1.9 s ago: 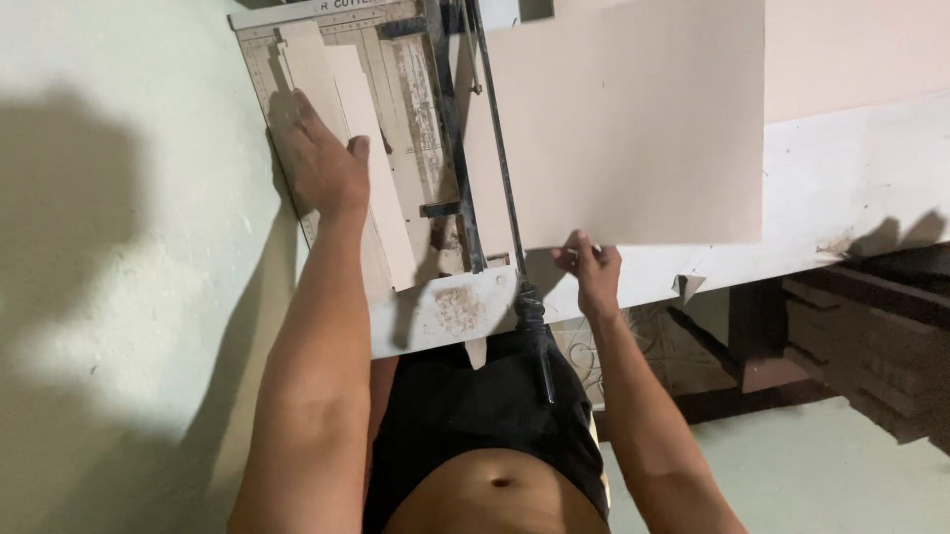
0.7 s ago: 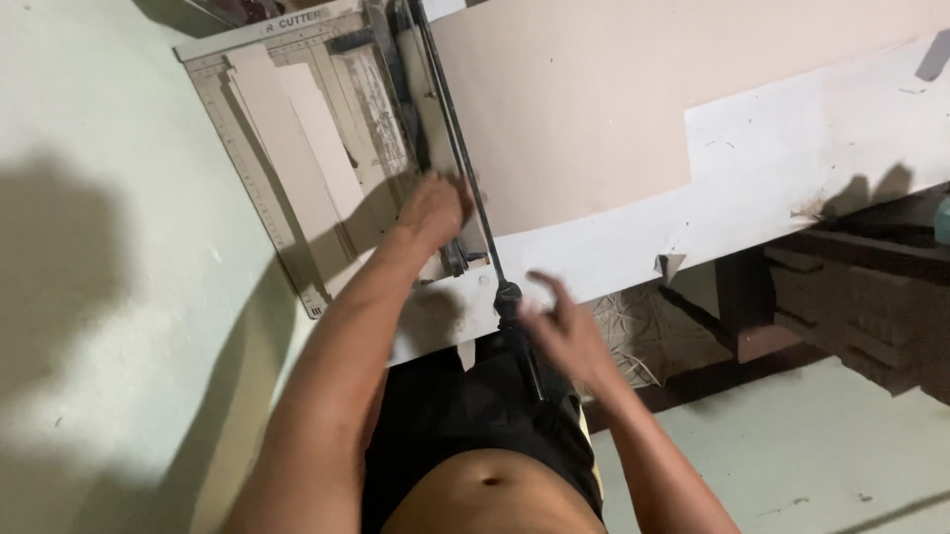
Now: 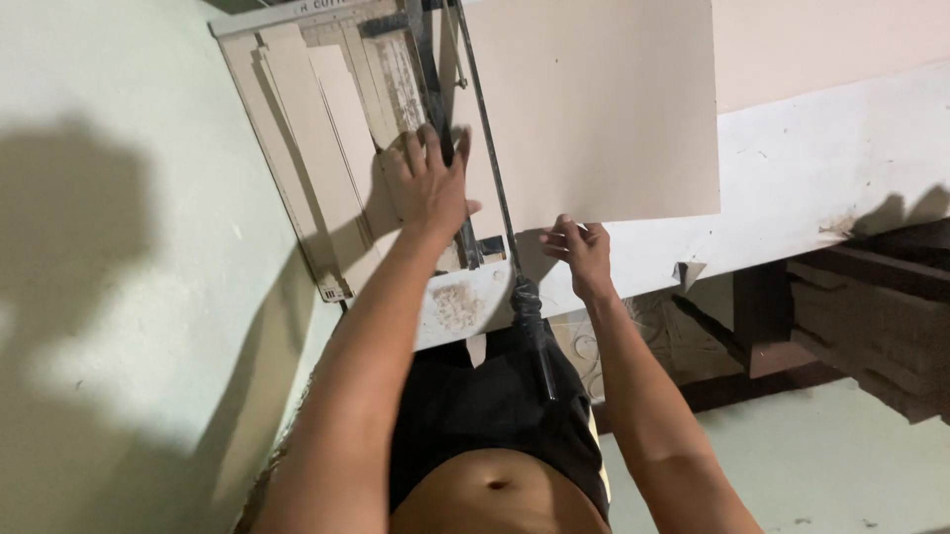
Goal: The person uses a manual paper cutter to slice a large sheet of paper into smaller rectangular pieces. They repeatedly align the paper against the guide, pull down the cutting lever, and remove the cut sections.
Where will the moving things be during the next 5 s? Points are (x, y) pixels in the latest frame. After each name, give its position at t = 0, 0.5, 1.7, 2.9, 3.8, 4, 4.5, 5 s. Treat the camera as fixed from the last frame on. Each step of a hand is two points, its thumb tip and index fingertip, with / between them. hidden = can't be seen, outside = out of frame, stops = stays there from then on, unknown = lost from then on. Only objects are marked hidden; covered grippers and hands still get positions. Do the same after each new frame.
black paper cutter lever: (511, 234) (502, 212) (511, 233) (511, 233) (511, 233) (511, 233) (511, 233) (504, 225)
beige paper sheet: (591, 104) (577, 100) (589, 120) (564, 116) (573, 108) (569, 122) (551, 112) (548, 111)
beige paper strip: hidden hidden hidden hidden (372, 125) (320, 144) (309, 134) (309, 134)
left hand: (476, 206)/(465, 138) (469, 207)/(459, 131) (400, 236)/(413, 221) (472, 210)/(459, 117) (413, 233)/(411, 245) (367, 224)/(375, 223) (477, 196)/(469, 128) (472, 199)/(460, 127)
right hand: (563, 217)/(559, 223) (511, 321)/(530, 271) (584, 223)/(585, 231) (529, 266)/(535, 248) (602, 212)/(601, 217) (587, 226)/(586, 239) (563, 217)/(555, 227) (501, 322)/(528, 271)

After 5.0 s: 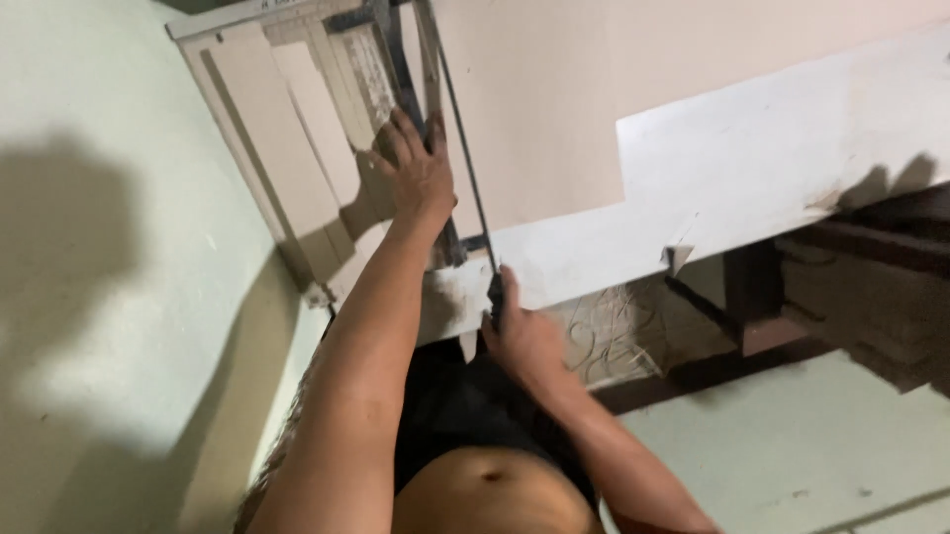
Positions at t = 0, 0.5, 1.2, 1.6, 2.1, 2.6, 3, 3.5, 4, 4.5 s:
beige paper sheet: (522, 104) (531, 98) (502, 115) (505, 102) (510, 105) (527, 138) (493, 117) (501, 111) (503, 106) (508, 150)
beige paper strip: hidden (435, 114) (285, 147) (285, 147) (285, 147) hidden hidden hidden hidden hidden
beige paper strip: hidden hidden hidden hidden (435, 112) (330, 174) (327, 179) (327, 179) (327, 179) hidden
beige paper strip: hidden hidden hidden hidden hidden hidden hidden hidden (438, 121) (286, 162)
left hand: (452, 197)/(434, 124) (462, 199)/(452, 206) (451, 212)/(433, 146) (457, 209)/(435, 134) (457, 200)/(472, 156) (394, 238)/(391, 233) (466, 205)/(440, 127) (452, 206)/(438, 133) (446, 213)/(460, 191) (378, 212)/(347, 152)
right hand: (485, 320)/(510, 266) (531, 285)/(530, 270) (536, 218)/(530, 228) (493, 325)/(522, 260) (543, 339)/(552, 258) (592, 218)/(603, 186) (555, 203)/(565, 169) (498, 326)/(513, 269) (544, 250)/(570, 216) (575, 233)/(578, 202)

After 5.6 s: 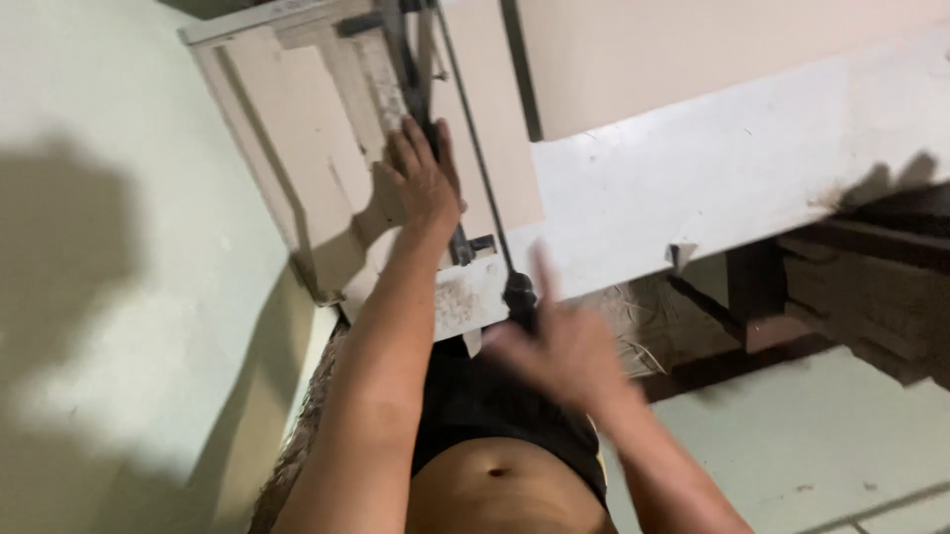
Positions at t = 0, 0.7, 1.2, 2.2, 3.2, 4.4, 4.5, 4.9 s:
beige paper sheet: (487, 116) (496, 133) (501, 124) (463, 132) (478, 124) (454, 122) (455, 120) (447, 116)
beige paper strip: hidden (435, 164) (332, 166) (329, 155) hidden hidden hidden hidden
left hand: (459, 211)/(439, 131) (443, 244)/(438, 238) (372, 252)/(391, 241) (453, 208)/(438, 135) (385, 231)/(370, 191) (457, 212)/(439, 134) stops
right hand: (505, 321)/(539, 244) (521, 220)/(549, 206) (529, 201)/(547, 173) (485, 332)/(520, 268) (507, 197)/(518, 177) (512, 215)/(510, 185) (521, 256)/(526, 211) (499, 313)/(517, 267)

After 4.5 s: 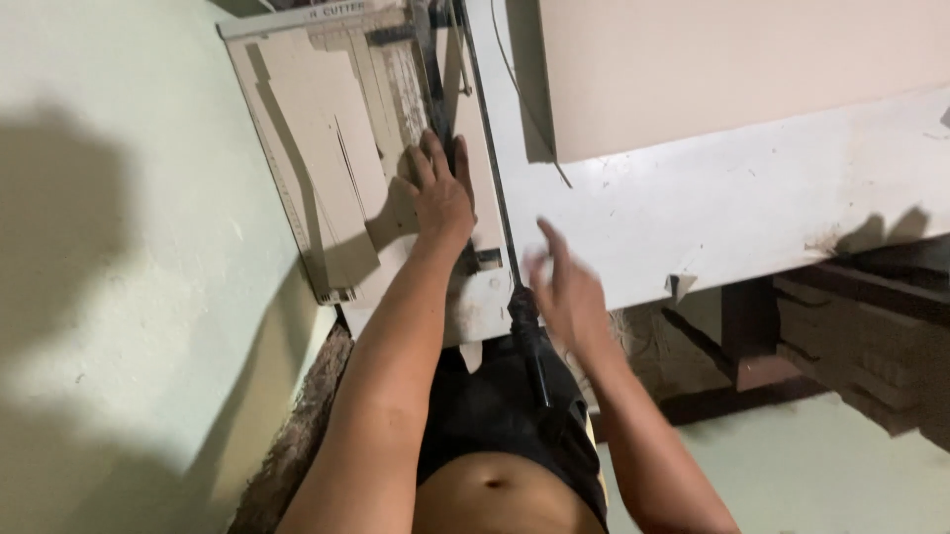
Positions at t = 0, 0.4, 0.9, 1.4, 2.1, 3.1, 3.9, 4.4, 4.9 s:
beige paper sheet: (475, 129) (467, 124) (460, 148) (325, 212) (334, 153) (351, 156) hidden hidden hidden
large beige paper sheet: (735, 62) (735, 62) (735, 62) (735, 62) (735, 62) (735, 62) (805, 35) (829, 38) (859, 37)
left hand: (466, 216)/(457, 141) (469, 219)/(459, 142) (488, 248)/(480, 258) (314, 240)/(320, 240) (352, 183)/(304, 183) (407, 236)/(337, 195) (574, 113)/(554, 118) (604, 85)/(596, 106) (649, 125)/(638, 134)
right hand: (530, 265)/(538, 221) (501, 321)/(522, 277) (522, 362)/(531, 299) (536, 366)/(541, 301) (602, 320)/(617, 283) (632, 190)/(646, 183) (666, 152)/(681, 135) (698, 131)/(670, 147) (760, 144)/(749, 167)

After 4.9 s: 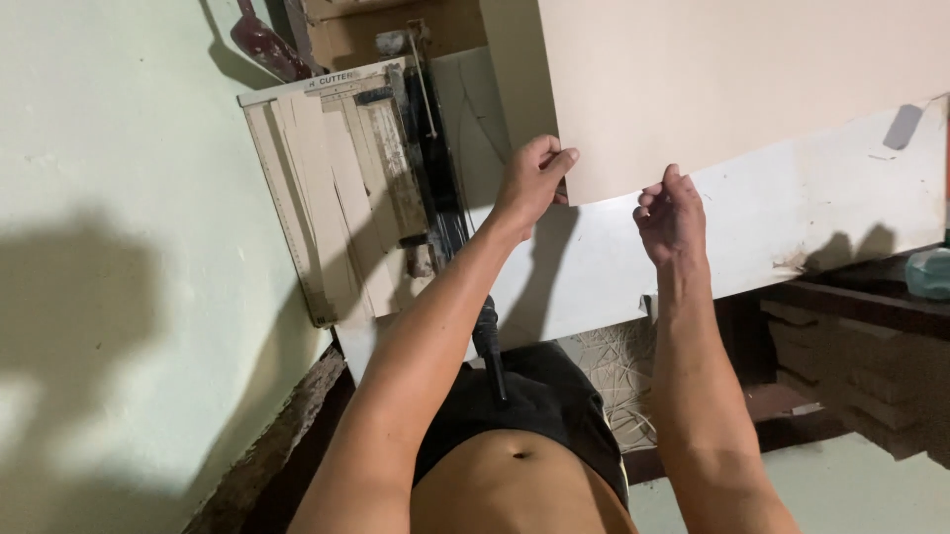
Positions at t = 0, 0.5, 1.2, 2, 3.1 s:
large beige paper sheet: (727, 77) (700, 96) (615, 135) (608, 152) (603, 138)
left hand: (572, 155)/(567, 163) (512, 178)/(509, 175) (438, 229)/(428, 182) (457, 237)/(424, 163) (460, 237)/(461, 243)
right hand: (673, 166)/(668, 186) (634, 201)/(640, 203) (523, 247)/(524, 257) (520, 242)/(510, 254) (486, 320)/(497, 296)

